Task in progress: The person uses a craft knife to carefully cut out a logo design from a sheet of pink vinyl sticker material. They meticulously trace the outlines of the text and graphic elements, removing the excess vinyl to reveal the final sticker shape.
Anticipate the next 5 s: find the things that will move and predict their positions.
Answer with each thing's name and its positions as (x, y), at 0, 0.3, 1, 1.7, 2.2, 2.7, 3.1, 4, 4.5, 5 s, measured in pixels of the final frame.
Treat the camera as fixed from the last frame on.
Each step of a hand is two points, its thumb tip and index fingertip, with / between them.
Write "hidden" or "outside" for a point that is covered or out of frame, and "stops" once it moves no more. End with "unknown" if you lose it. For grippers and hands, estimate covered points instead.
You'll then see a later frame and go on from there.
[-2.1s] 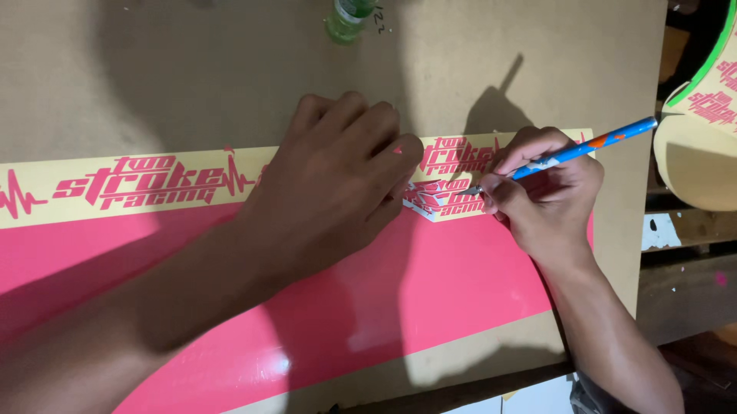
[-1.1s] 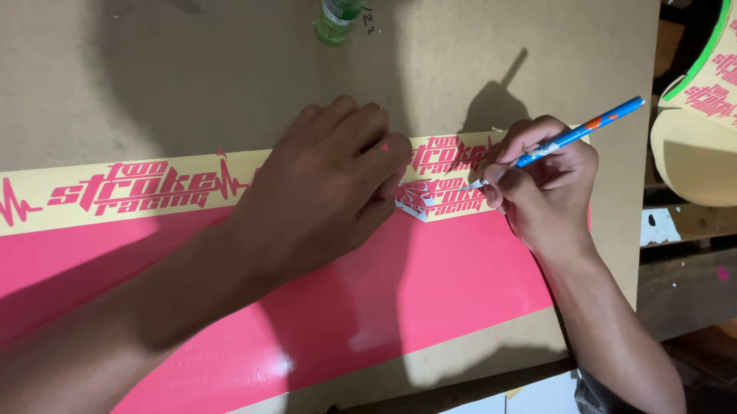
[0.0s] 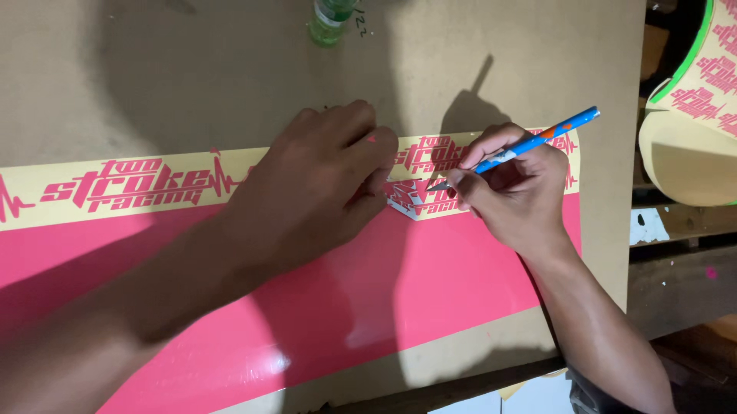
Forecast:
blue craft knife: (518, 149) (520, 143) (517, 143) (520, 150) (517, 150) (513, 151) (524, 156) (530, 120) (527, 146) (508, 154)
peeled pink vinyl scrap: (401, 197) (403, 197) (403, 199) (400, 198) (398, 197) (399, 196) (397, 194) (387, 192) (385, 195) (374, 196)
left hand: (367, 175)/(363, 180) (363, 178)/(364, 180) (370, 183)/(362, 183) (364, 179)/(358, 182) (365, 179)/(358, 182) (364, 179)/(361, 179) (363, 176)/(357, 172) (355, 175)/(345, 164) (353, 170)/(335, 159) (354, 170)/(329, 159)
right hand: (450, 167)/(466, 166) (453, 159)/(471, 159) (451, 162)/(467, 160) (451, 168)/(467, 169) (444, 170)/(463, 171) (443, 170)/(461, 173) (455, 187)/(474, 184) (471, 145)/(487, 139) (469, 165)/(484, 163) (442, 166)/(460, 170)

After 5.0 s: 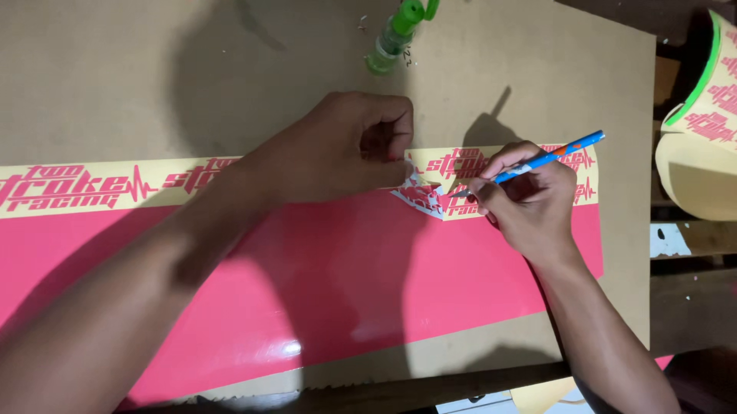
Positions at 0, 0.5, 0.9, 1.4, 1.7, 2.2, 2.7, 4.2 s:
left hand: (403, 173)/(385, 163) (405, 199)/(401, 179) (400, 196)/(404, 190) (404, 222)/(402, 195) (388, 204)/(408, 201) (388, 210)/(412, 197) (387, 209)/(409, 199) (393, 196)/(405, 185)

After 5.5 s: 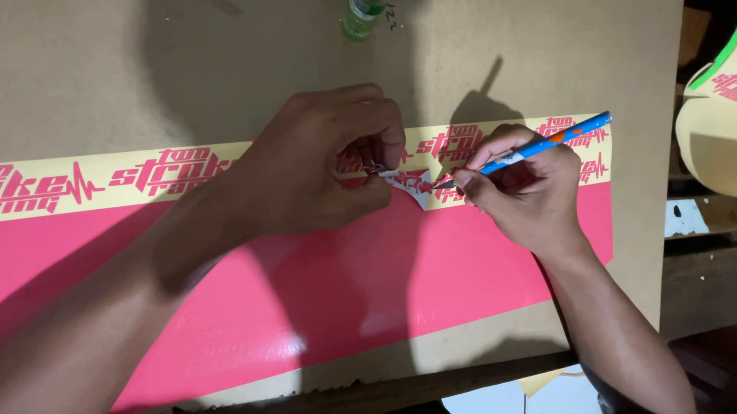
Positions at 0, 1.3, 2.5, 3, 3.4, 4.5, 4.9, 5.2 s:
blue craft knife: (525, 152) (498, 181) (548, 168) (534, 158) (538, 132) (545, 122) (538, 119) (528, 121)
peeled pink vinyl scrap: (405, 183) (399, 176) (389, 156) (400, 171) (427, 209) hidden outside outside
left hand: (373, 182)/(388, 166) (370, 167)/(381, 152) (364, 149)/(367, 131) (392, 167)/(400, 162) (421, 205)/(429, 209) unknown
right hand: (455, 169)/(473, 170) (444, 175)/(447, 159) (538, 151)/(524, 127) (484, 172)/(503, 154) (498, 127)/(511, 134) (501, 113)/(510, 123) (499, 116)/(500, 124) (492, 119)/(490, 130)

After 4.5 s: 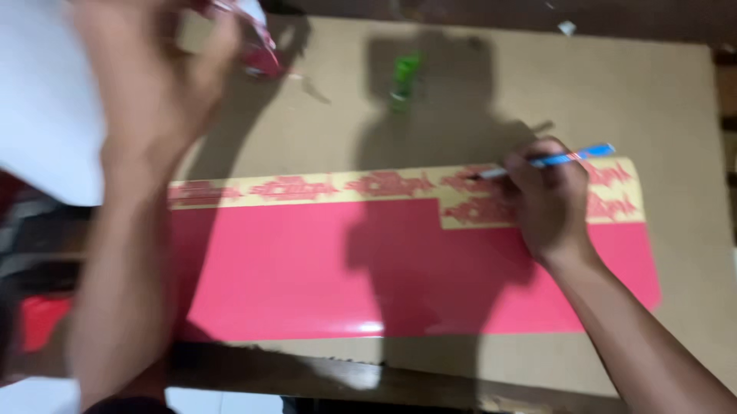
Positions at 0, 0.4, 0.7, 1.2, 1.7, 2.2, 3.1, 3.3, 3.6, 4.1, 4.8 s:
blue craft knife: (544, 162) (538, 160) (535, 163) (540, 162) (543, 164) (539, 166) (534, 167) (541, 172) (547, 170) (525, 182) (523, 180)
peeled pink vinyl scrap: (240, 14) (245, 32) (260, 55) (251, 58) (255, 53) (254, 52) (263, 53) hidden hidden hidden hidden
left hand: (222, 9)/(220, 4) (235, 38)/(234, 31) (259, 78)/(264, 60) (244, 58)/(258, 50) (235, 47)/(247, 53) (242, 46)/(257, 50) (247, 44)/(247, 28) (240, 34)/(239, 19) (287, 18)/(287, 40) (436, 214)/(437, 201) (428, 210)/(419, 221)
right hand: (508, 157)/(515, 164) (507, 159)/(508, 165) (505, 163)/(504, 171) (514, 157)/(512, 165) (516, 161)/(514, 167) (514, 162)/(510, 170) (508, 164)/(507, 171) (507, 168)/(512, 186) (511, 170)/(515, 173) (480, 195)/(496, 189) (477, 195)/(494, 192)

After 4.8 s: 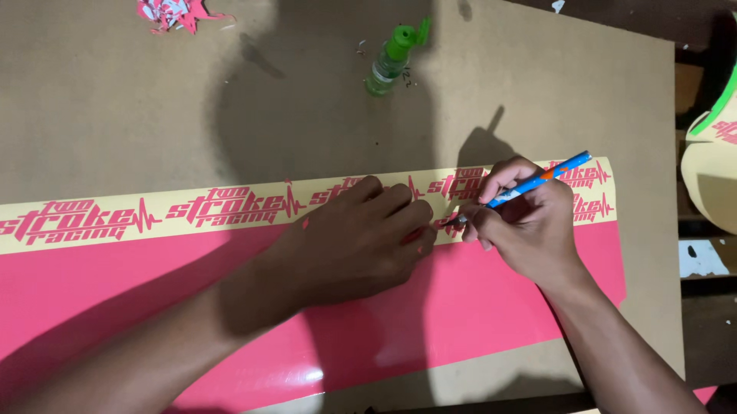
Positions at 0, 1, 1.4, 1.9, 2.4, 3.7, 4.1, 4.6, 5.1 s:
blue craft knife: (521, 189) (519, 185) (516, 187) (517, 188) (518, 189) (526, 187) (520, 189) (521, 188) (609, 153)
left hand: (416, 229)/(404, 242) (410, 227)/(406, 239) (413, 226)/(405, 237) (413, 226)/(404, 238) (414, 228)/(405, 240) (429, 237)/(435, 214) (359, 119)/(356, 127) outside (417, 209)/(432, 154)
right hand: (464, 203)/(487, 202) (463, 199)/(488, 201) (475, 205)/(487, 198) (466, 202)/(485, 201) (466, 201)/(486, 201) (471, 203)/(492, 203) (466, 205)/(489, 203) (467, 204)/(485, 203) (554, 156)/(571, 165)

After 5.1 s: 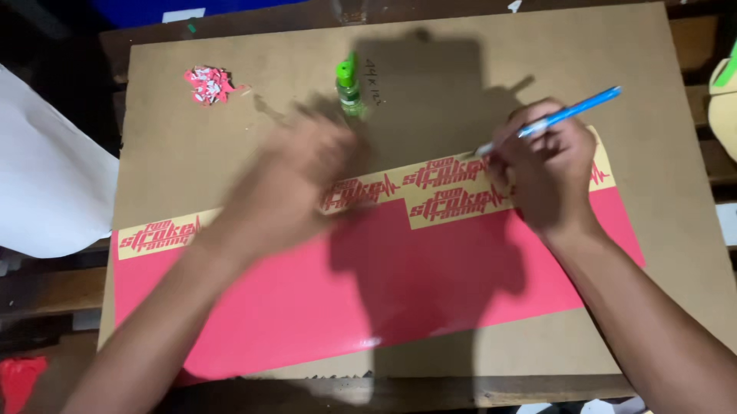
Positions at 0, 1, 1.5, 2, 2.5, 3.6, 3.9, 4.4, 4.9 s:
blue craft knife: (546, 122) outside (721, 386) (646, 412) (633, 398) (652, 388) (641, 304) (628, 287) outside
left hand: (363, 192)/(360, 147) (448, 292)/(446, 237) (485, 288)/(479, 230) (505, 249)/(512, 179) (613, 288)/(617, 207) unknown
right hand: (502, 135)/(511, 139) outside (695, 358)/(673, 344) (626, 386)/(609, 372) (598, 369)/(600, 351) (617, 351)/(618, 339) (614, 295)/(618, 278) (621, 280)/(619, 248) outside

